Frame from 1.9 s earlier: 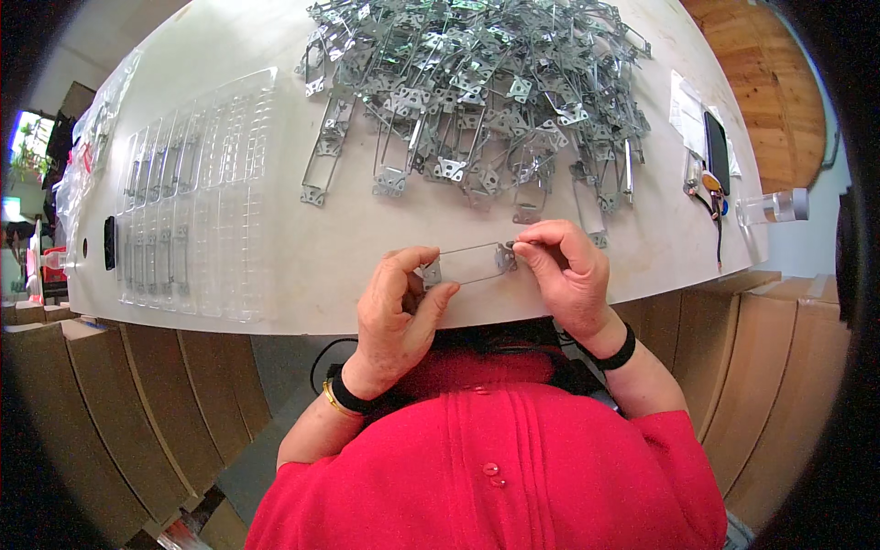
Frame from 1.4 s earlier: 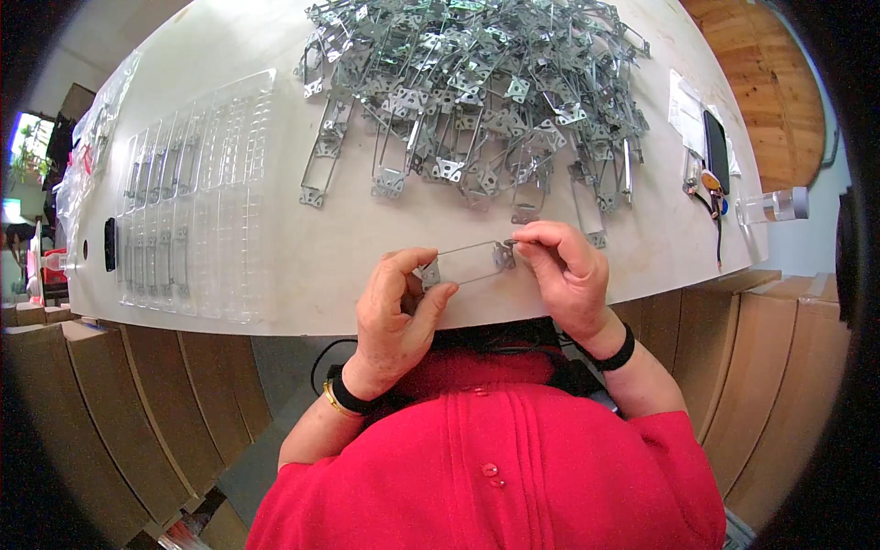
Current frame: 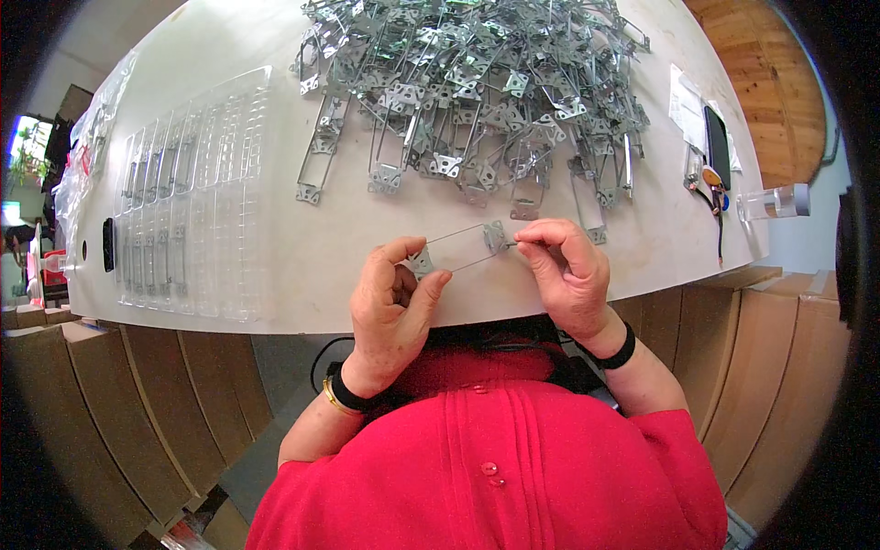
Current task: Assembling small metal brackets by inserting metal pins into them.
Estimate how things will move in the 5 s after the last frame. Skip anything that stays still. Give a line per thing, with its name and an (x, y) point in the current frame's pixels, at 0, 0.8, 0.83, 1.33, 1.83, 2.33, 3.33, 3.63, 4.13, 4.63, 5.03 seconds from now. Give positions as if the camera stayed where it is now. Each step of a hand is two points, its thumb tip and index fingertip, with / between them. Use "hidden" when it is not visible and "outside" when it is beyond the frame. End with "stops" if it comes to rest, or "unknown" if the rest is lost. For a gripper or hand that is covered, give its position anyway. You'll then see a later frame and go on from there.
metal bracket with perforated ends: (458, 249) (457, 249) (458, 249) (458, 250) (457, 248) (459, 251) (461, 253) (462, 253) (463, 258) (468, 266) (474, 265)
thin metal pin: (514, 243) (512, 245) (512, 245) (509, 245) (507, 243) (510, 244) (513, 245) (513, 245) (517, 249) (501, 261) (495, 268)
right hand: (522, 246)/(526, 233) (518, 249)/(524, 237) (517, 249)/(523, 237) (515, 251)/(520, 237) (516, 249)/(518, 235) (514, 252)/(520, 238) (516, 252)/(522, 238) (515, 254)/(522, 240) (521, 250)/(532, 240) (505, 261)/(512, 249) (499, 273)/(505, 261)

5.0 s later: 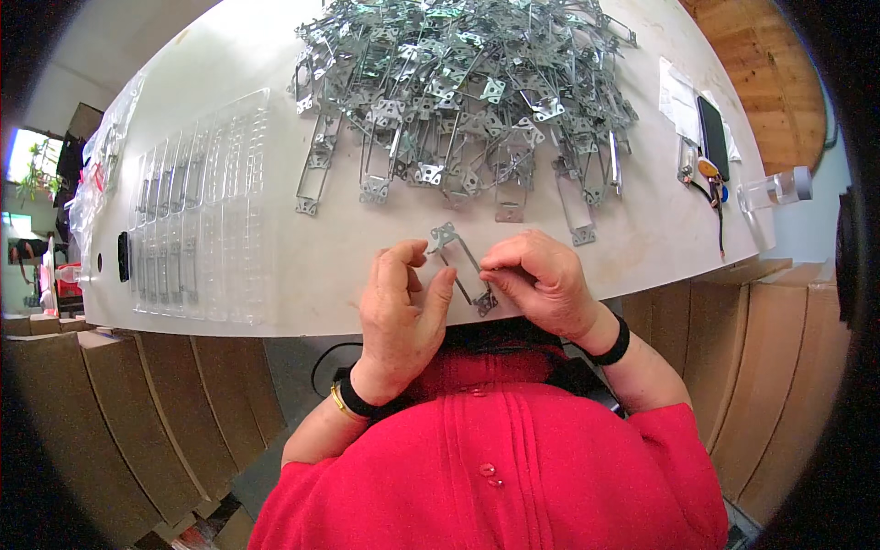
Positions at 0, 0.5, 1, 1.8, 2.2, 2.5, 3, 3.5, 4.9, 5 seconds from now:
thin metal pin: (484, 271) (487, 258) (487, 262) (505, 240) (502, 244) (497, 238) stops
left hand: (440, 269)/(418, 238) (436, 272)/(436, 243) (450, 277)/(446, 251) (452, 294)/(437, 246) (454, 296)/(451, 250) (465, 299)/(461, 250) (468, 301)/(460, 254) (470, 302)/(462, 259) stops
right hand: (489, 275)/(492, 264) (493, 263)/(493, 250) (487, 269)/(496, 256) (506, 249)/(511, 233) (509, 251)/(511, 235) (505, 243)/(505, 227) unknown

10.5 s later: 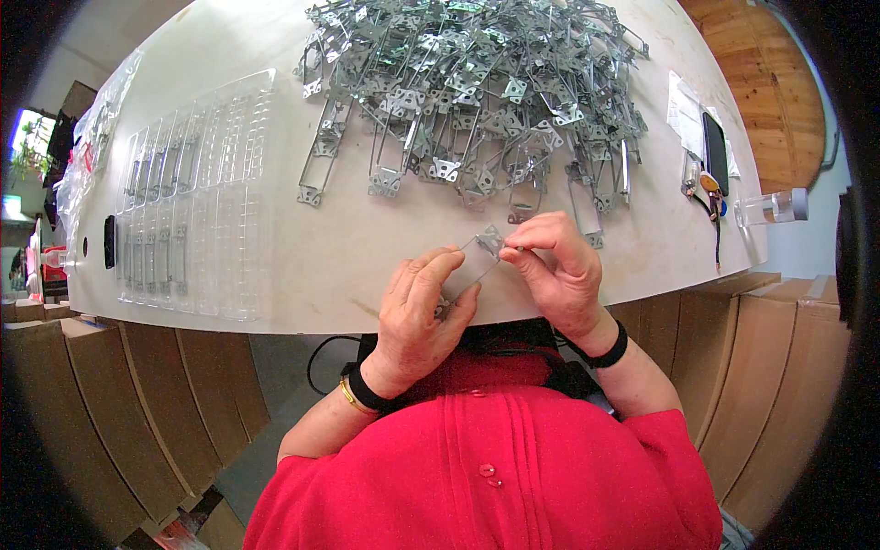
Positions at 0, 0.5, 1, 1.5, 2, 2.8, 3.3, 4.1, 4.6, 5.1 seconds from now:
metal bracket with perforated ends: hidden (468, 271) (447, 255) (476, 254) (467, 264) (424, 255) (425, 255) (439, 269) (281, 270) (176, 262)
thin metal pin: (505, 246) (517, 245) (521, 239) (518, 239) (521, 236) (521, 235) (523, 237) (529, 233) stops
right hand: (504, 254)/(512, 241) (512, 250)/(520, 238) (523, 236)/(530, 226) (522, 234)/(529, 224) (524, 230)/(530, 219) (523, 230)/(529, 218) (527, 230)/(532, 218) (535, 228)/(539, 218) stops

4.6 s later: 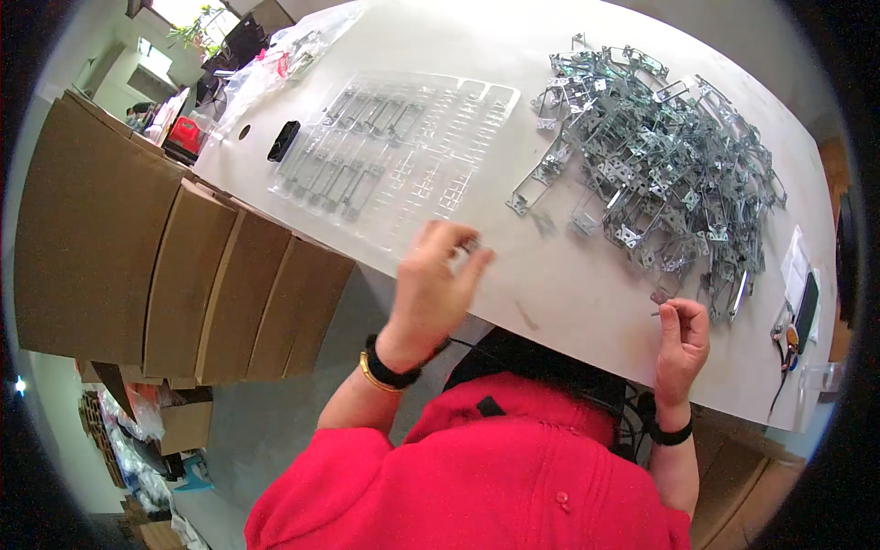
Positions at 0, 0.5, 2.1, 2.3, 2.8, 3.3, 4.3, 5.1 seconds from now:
metal bracket with perforated ends: (469, 247) (359, 192) (385, 196) stops
thin metal pin: (657, 313) (658, 314) (653, 314) (653, 315) (647, 340) (659, 346) stops
metal bracket with perforated ends: (608, 203) (608, 203) (608, 203) (608, 203) (608, 203) (595, 201) (606, 217) (605, 282)
left hand: (483, 254)/(471, 237) (358, 202)/(344, 204) (349, 214)/(356, 200) (418, 209)/(419, 201) (584, 250)/(585, 224) (590, 221)/(575, 194) (602, 240)/(596, 203) (577, 304)/(585, 265)
right hand: (664, 309)/(669, 306) (665, 310)/(668, 308) (662, 311)/(667, 306) (658, 312)/(664, 306) (649, 333)/(655, 330) (650, 351)/(657, 346) stops

